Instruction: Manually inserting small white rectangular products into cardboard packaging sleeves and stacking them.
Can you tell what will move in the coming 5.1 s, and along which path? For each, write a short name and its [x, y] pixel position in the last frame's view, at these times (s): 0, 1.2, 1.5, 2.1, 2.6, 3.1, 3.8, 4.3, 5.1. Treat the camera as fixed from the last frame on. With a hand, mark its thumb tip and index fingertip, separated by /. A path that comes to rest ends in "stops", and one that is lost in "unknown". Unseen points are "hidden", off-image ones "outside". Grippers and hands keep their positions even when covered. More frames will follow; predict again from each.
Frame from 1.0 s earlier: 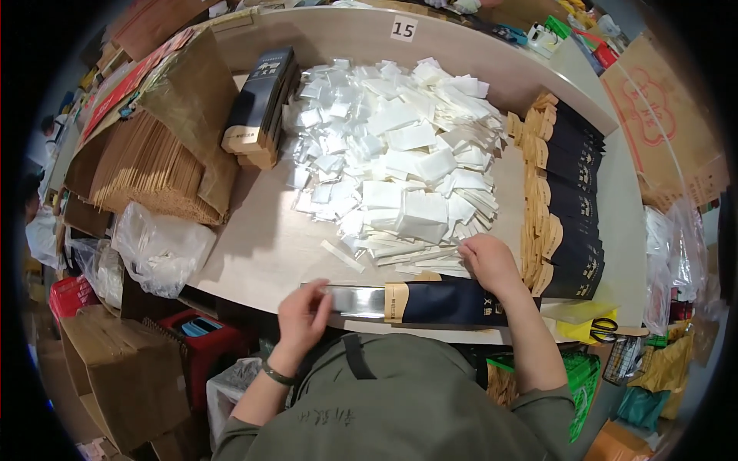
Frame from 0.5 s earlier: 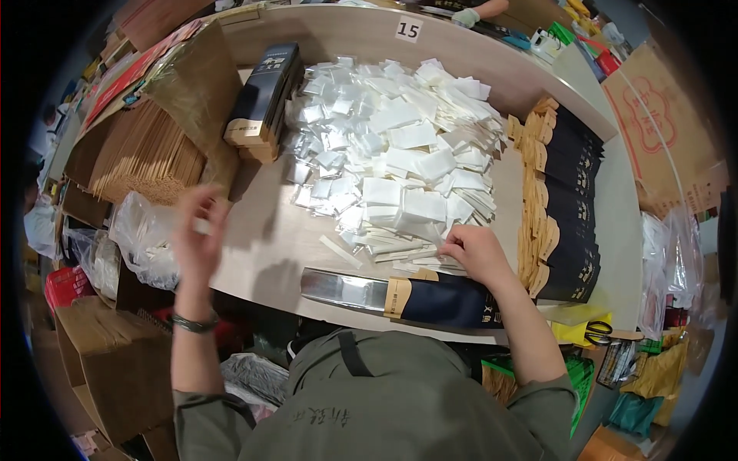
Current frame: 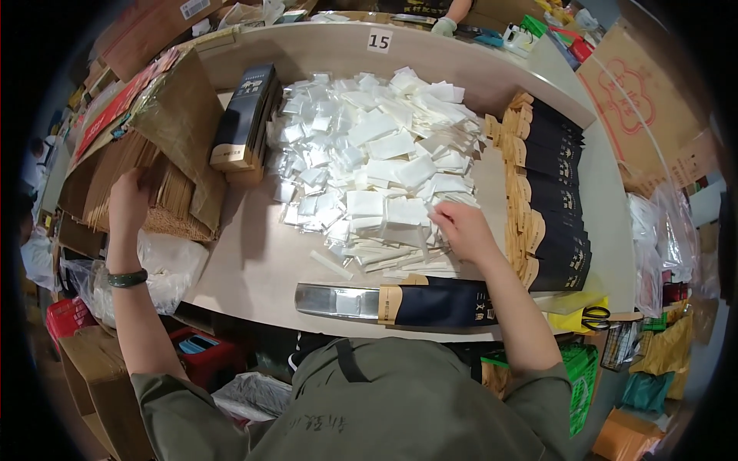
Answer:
shiny metal loading tray: [338, 302] [338, 302] [338, 302] [349, 290] [418, 307] [370, 293] [331, 314] stops
navy and tan packaging sleeve: [438, 305] [448, 302] [453, 302] [397, 301] hidden hidden hidden hidden hidden
navy and tan packaging sleeve: hidden hidden hidden [475, 305] [475, 305] [474, 297] [441, 303] stops
pair of wooden chopsticks: hidden [302, 269] [339, 302] hidden hidden hidden hidden hidden hidden
white rectangular packet: [407, 220] [339, 294] [337, 294] hidden hidden hidden hidden hidden hidden
white rectangular packet: hidden [401, 237] [401, 237] [401, 237] [401, 237] [401, 237] [401, 237] [401, 239] [339, 310]
small clear sachet: hidden hidden hidden hidden hidden hidden [313, 213] [321, 287] hidden
left hand: [146, 180]/[146, 171] [265, 294]/[269, 297] [294, 299]/[289, 299] [359, 306]/[351, 275] [388, 350]/[392, 320] [336, 321]/[332, 292] [312, 217]/[311, 207] [317, 281]/[311, 278] [153, 183]/[151, 184]
right hand: [435, 221]/[440, 220] [357, 310]/[351, 287] [391, 326]/[394, 304] [385, 316]/[379, 296] [455, 313]/[459, 283] [405, 297]/[416, 300] [434, 255]/[436, 253] [413, 252]/[415, 245] [354, 311]/[359, 309]

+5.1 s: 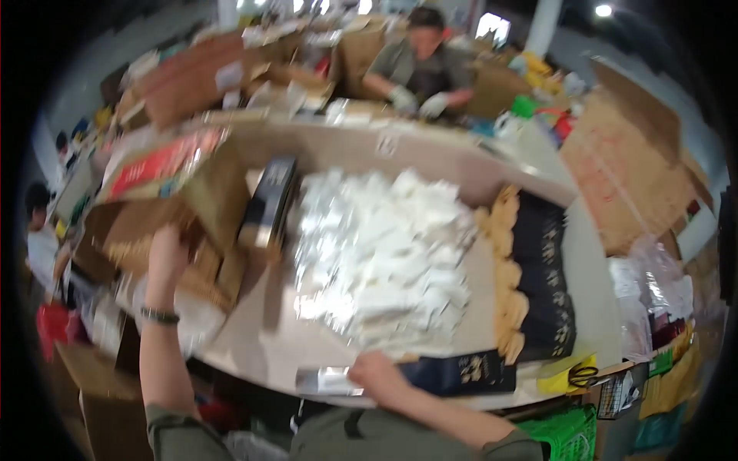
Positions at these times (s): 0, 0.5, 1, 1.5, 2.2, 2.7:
shiny metal loading tray: [330, 381] [330, 381] [330, 381] [366, 373] [431, 375] [363, 376]
navy and tan packaging sleeve: [441, 376] [441, 376] [435, 378] [392, 376] hidden hidden
navy and tan packaging sleeve: hidden hidden hidden [483, 368] [483, 368] [460, 361]
pair of wooden chopsticks: hidden [231, 287] [355, 375] hidden hidden hidden
left hand: [179, 238]/[177, 238] [216, 332]/[216, 325] [333, 378]/[330, 374] [351, 393]/[344, 350] [371, 408]/[377, 386] [321, 394]/[334, 366]
right hand: [354, 382]/[359, 381] [373, 389]/[374, 380] [382, 402]/[387, 385] [376, 390]/[375, 376] [397, 383]/[407, 366] [381, 377]/[388, 377]

